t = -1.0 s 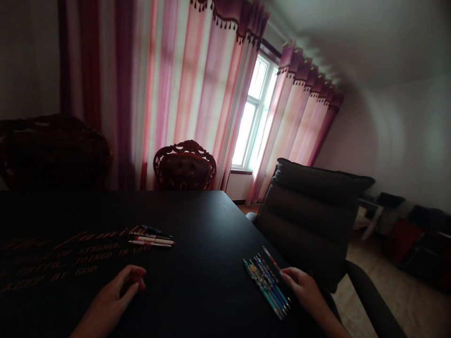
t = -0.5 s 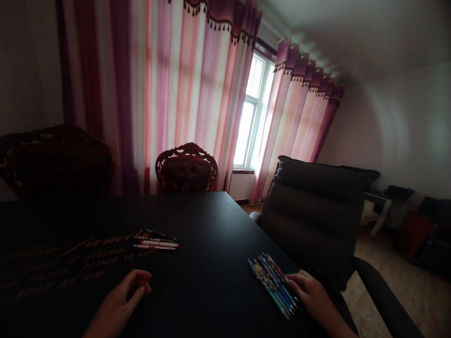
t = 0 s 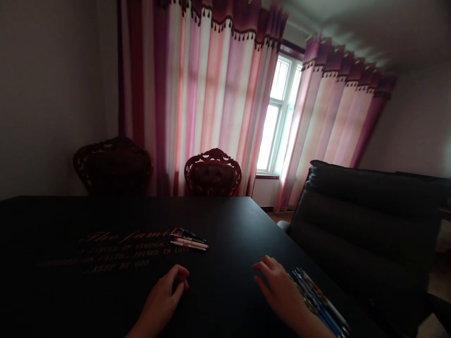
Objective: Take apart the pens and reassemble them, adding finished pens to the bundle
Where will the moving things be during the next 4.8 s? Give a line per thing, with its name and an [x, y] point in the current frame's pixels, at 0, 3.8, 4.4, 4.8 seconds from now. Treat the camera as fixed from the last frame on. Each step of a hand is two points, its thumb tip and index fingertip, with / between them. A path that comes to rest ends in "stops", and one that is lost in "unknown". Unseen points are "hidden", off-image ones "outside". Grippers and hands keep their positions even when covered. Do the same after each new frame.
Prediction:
clear pen barrel with red trim: [187, 246] [194, 283] [189, 279] [173, 272]
red pen refill: hidden hidden [197, 278] [209, 267]
thin white pen section: hidden [208, 280] [211, 275] [224, 262]
right hand: [259, 276]/[253, 271] [215, 273]/[216, 281] [218, 271]/[215, 274] [229, 257]/[227, 261]

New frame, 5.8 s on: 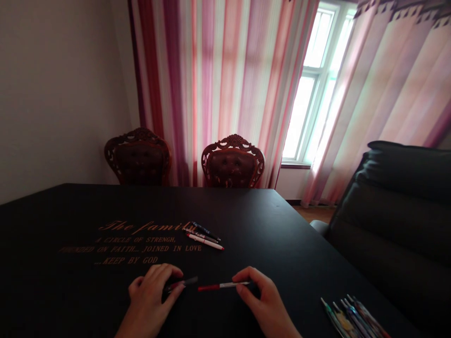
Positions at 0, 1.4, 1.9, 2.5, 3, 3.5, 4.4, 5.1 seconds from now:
red pen refill: [210, 287] [205, 298] [206, 294] [204, 300] stops
thin white pen section: [230, 284] [235, 274] [229, 276] [227, 290] [225, 294] [217, 308] [216, 308] [231, 321]
left hand: [180, 285]/[182, 281] [179, 302]/[186, 302] [184, 297]/[187, 299] [184, 297]/[188, 297] [182, 286]/[186, 283] [201, 315]/[206, 300] [199, 321]/[205, 318] [177, 289]/[184, 285]
right hand: [238, 283]/[235, 283] [242, 276]/[238, 277] [237, 283]/[234, 282] [234, 293]/[230, 292] [234, 298]/[228, 295] [221, 310]/[222, 305] [226, 298]/[230, 303] [236, 301]/[234, 304]

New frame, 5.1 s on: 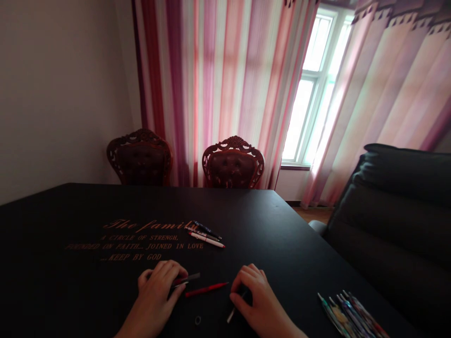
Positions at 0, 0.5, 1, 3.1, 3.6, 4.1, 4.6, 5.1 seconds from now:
clear pen barrel with red trim: [184, 280] [182, 276] [183, 270] [184, 277] [184, 277] [184, 277] [184, 277] hidden
red pen refill: [206, 289] [207, 289] [200, 292] [216, 286] [216, 286] [216, 286] [210, 291] [208, 274]
thin white pen section: [232, 314] [234, 318] hidden [217, 295] [216, 308] [216, 323] [237, 269] [239, 268]
left hand: [180, 284]/[187, 280] [177, 279]/[185, 276] [176, 275]/[182, 272] [204, 290]/[201, 296] unknown
right hand: [236, 295]/[235, 298] [236, 286]/[233, 288] [211, 307]/[209, 296] [234, 301]/[235, 298] [223, 316]/[225, 310] [214, 337]/[217, 329] [249, 270]/[248, 271] [250, 268]/[250, 270]

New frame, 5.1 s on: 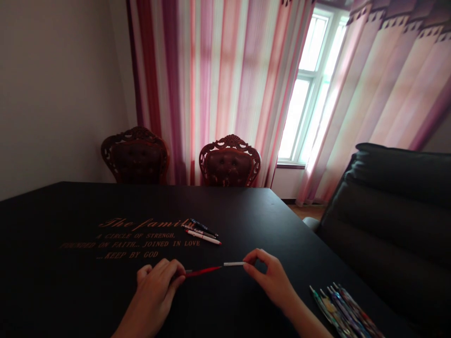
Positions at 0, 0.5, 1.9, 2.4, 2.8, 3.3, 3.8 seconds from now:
clear pen barrel with red trim: hidden hidden [182, 278] [191, 287] stops
red pen refill: [204, 270] [203, 280] [207, 270] hidden hidden hidden hidden
thin white pen section: [235, 264] [227, 275] [228, 269] [220, 281] stops
left hand: [181, 277]/[183, 281] [186, 283]/[189, 286] [183, 279]/[184, 280] [195, 290]/[196, 291] [196, 288]/[196, 288] [196, 287]/[195, 287] [199, 284]/[198, 276]
right hand: [245, 264]/[245, 265] [238, 273]/[238, 273] [239, 269]/[239, 271] [229, 279]/[231, 282] [231, 273]/[233, 293] [230, 278]/[233, 294] [228, 279]/[228, 283]

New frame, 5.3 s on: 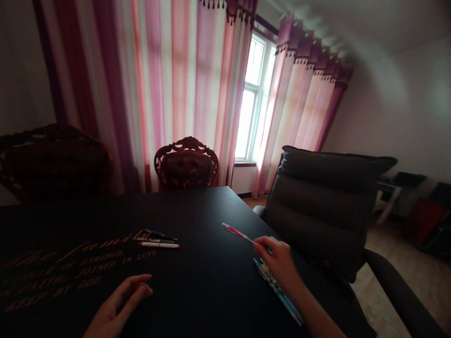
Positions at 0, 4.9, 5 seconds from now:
white pen with red band: [160, 244] [170, 300] [170, 299]
left hand: [147, 285]/[148, 279] [158, 304]/[151, 315] [158, 305]/[152, 315]

